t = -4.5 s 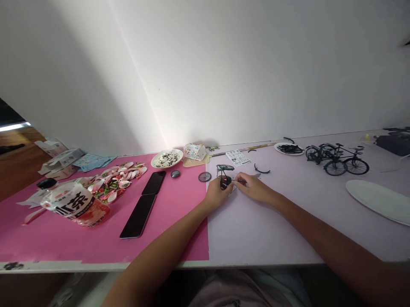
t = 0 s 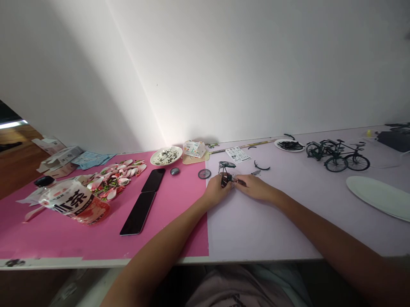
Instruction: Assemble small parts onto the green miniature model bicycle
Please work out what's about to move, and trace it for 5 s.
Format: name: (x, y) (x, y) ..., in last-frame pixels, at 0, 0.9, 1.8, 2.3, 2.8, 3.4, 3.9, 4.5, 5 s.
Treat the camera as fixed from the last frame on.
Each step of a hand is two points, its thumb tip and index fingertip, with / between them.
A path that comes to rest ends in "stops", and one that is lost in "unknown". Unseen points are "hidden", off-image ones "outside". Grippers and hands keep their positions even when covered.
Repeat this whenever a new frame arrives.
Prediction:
right hand: (235, 185)/(241, 188) (234, 186)/(241, 189) (234, 186)/(241, 189) (235, 186)/(242, 189) (235, 180)/(243, 190) (235, 180)/(241, 190) (235, 178)/(243, 187) (235, 175)/(236, 177) (234, 178)/(236, 181)

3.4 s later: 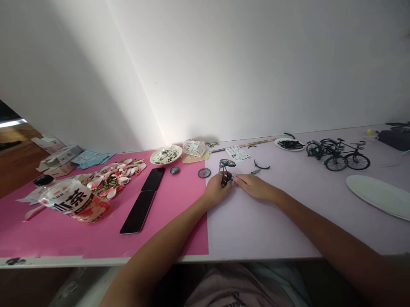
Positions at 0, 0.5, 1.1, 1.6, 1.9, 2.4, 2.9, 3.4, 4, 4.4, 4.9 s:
right hand: (235, 179)/(241, 189) (235, 177)/(242, 186) (235, 174)/(236, 176) (233, 178)/(236, 180) stops

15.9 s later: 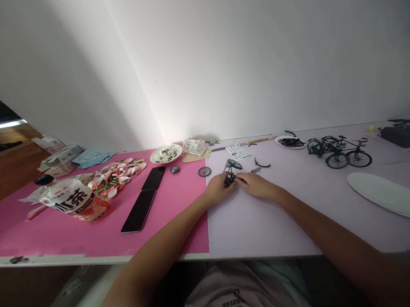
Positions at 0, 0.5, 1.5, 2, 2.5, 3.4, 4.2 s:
small dark-handled screwdriver: (242, 179) (242, 179) (241, 180) (242, 180) (241, 176) (243, 174) (253, 163)
right hand: (238, 181)/(243, 187) (238, 181)/(243, 187) (241, 186)/(244, 188) (241, 185)/(242, 189) (236, 177)/(237, 182) (235, 174)/(238, 180) (247, 161)/(247, 168)

